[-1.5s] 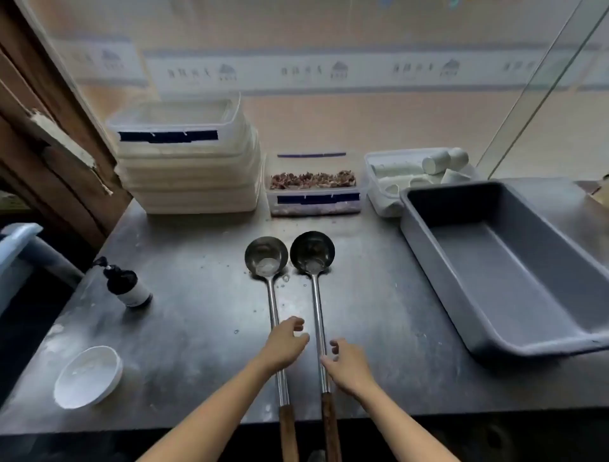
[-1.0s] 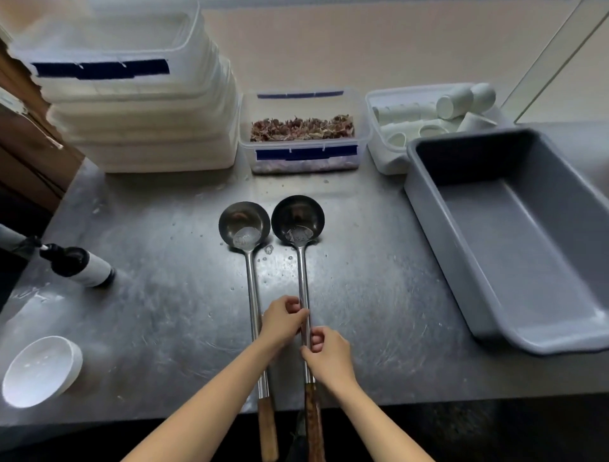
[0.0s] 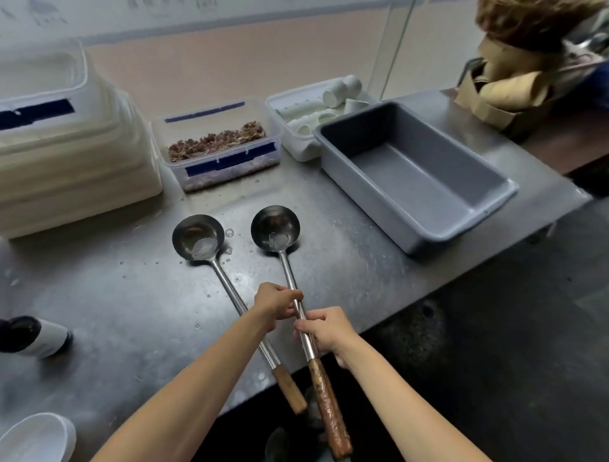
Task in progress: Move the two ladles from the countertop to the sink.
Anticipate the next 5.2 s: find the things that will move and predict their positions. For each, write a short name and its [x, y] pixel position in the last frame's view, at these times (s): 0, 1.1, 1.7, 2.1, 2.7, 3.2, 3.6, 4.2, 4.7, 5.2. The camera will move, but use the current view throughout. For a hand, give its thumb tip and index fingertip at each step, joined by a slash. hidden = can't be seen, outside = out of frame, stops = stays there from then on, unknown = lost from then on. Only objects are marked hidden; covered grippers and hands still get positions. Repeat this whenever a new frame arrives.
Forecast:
steel ladle with dark wooden handle: [297, 300] outside outside hidden hidden hidden hidden hidden hidden hidden
left hand: [301, 301]/[296, 301] outside outside unknown
right hand: [298, 326]/[296, 333] outside outside unknown

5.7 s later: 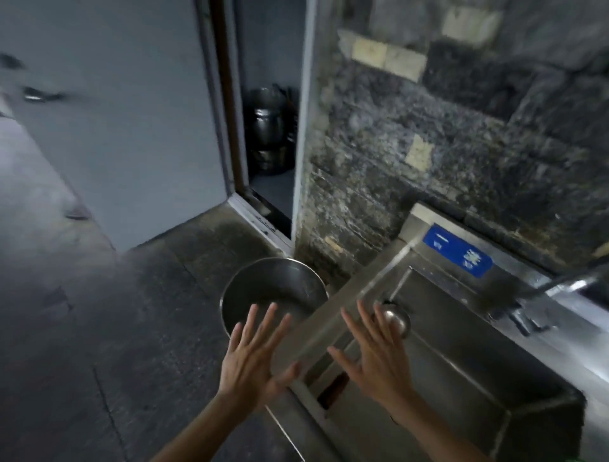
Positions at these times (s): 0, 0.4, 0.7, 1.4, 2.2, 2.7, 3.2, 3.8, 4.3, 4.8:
left hand: [300, 361]/[288, 313] outside/[8, 414] outside unknown
right hand: [332, 347]/[346, 307] [99, 439]/[115, 361] outside unknown

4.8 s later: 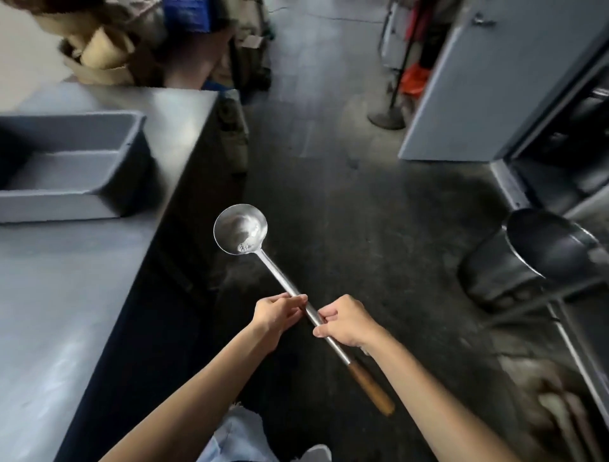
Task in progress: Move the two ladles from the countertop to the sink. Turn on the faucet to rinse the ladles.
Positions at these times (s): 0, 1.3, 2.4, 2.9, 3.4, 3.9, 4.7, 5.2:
steel ladle with light wooden handle: [299, 299] outside outside outside outside outside outside outside
left hand: [307, 301]/[305, 301] outside outside outside outside outside outside outside
right hand: [314, 335]/[317, 331] outside outside outside outside outside outside outside

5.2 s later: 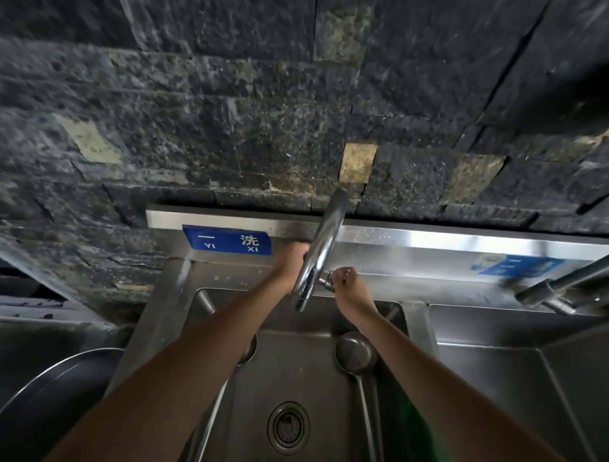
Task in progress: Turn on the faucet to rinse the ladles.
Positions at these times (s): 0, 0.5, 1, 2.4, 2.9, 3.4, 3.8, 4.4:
steel ladle with dark wooden handle: [213, 414] [213, 414] [213, 414] [201, 444] [251, 428] [313, 447] [339, 460] [309, 391]
left hand: [315, 264]/[311, 267] [313, 265]/[309, 270] [314, 265]/[307, 261] [199, 455]/[200, 460] [230, 461]/outside [277, 412]/[286, 418] [305, 410]/[311, 415] [280, 332]/[292, 343]
right hand: [338, 271]/[335, 276] [347, 274]/[336, 282] [347, 275]/[336, 279] [218, 437]/[215, 445] [241, 433]/[238, 441] [307, 458]/outside outside [307, 397]/[321, 434]

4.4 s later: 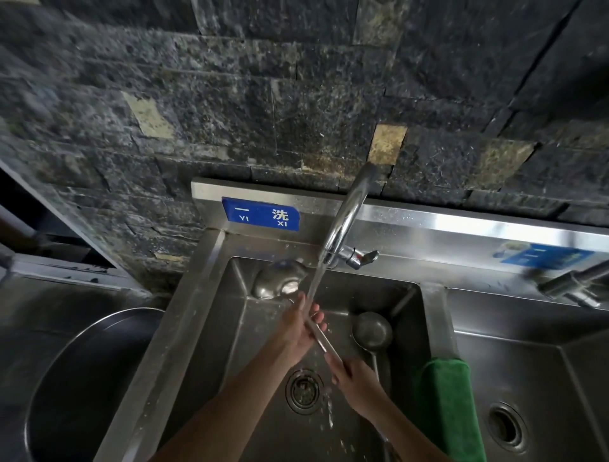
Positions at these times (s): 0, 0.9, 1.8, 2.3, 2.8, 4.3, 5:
steel ladle with dark wooden handle: [328, 350] [265, 297] [344, 371] [376, 398] [373, 389] [364, 415] [335, 391]
left hand: [304, 295]/[315, 307] [212, 225]/[224, 237] [293, 318]/[295, 324] [328, 291]/[327, 305] [315, 297]/[322, 305] [294, 363]/[304, 322] [295, 361]/[301, 348]
right hand: [327, 355]/[338, 387] [305, 357]/[315, 365] [321, 352]/[331, 362] [335, 355]/[341, 348] [330, 352]/[335, 347] [326, 367]/[333, 390] [305, 351]/[310, 359]

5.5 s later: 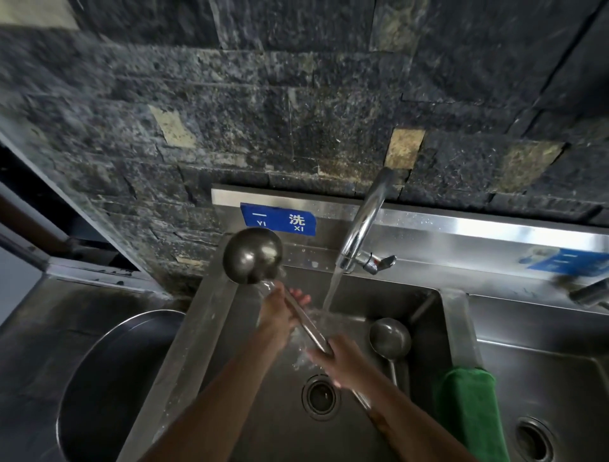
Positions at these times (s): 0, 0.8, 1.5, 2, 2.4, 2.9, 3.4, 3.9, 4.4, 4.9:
steel ladle with dark wooden handle: [324, 345] [309, 321] [342, 391] [299, 408] [251, 414] [241, 399] [239, 395] [243, 388] stops
steel ladle with light wooden handle: [395, 381] [395, 381] [395, 381] [395, 381] [395, 381] [395, 381] [395, 381] [395, 381] [401, 426] [402, 425]
left hand: [281, 285]/[298, 292] [267, 260]/[282, 269] [311, 330]/[327, 342] [296, 376]/[304, 378] [266, 378]/[267, 377] [256, 370]/[259, 368] [252, 370]/[260, 361] [274, 362]/[271, 352] [364, 399]/[361, 399] [404, 426]/[406, 431]
right hand: [309, 352]/[318, 365] [342, 389]/[361, 407] [348, 423]/[359, 432] [292, 405]/[280, 413] [245, 402]/[236, 404] [240, 398]/[235, 388] [245, 395]/[242, 389] [313, 385]/[319, 377] [398, 433]/[408, 418] [403, 447]/[407, 429]

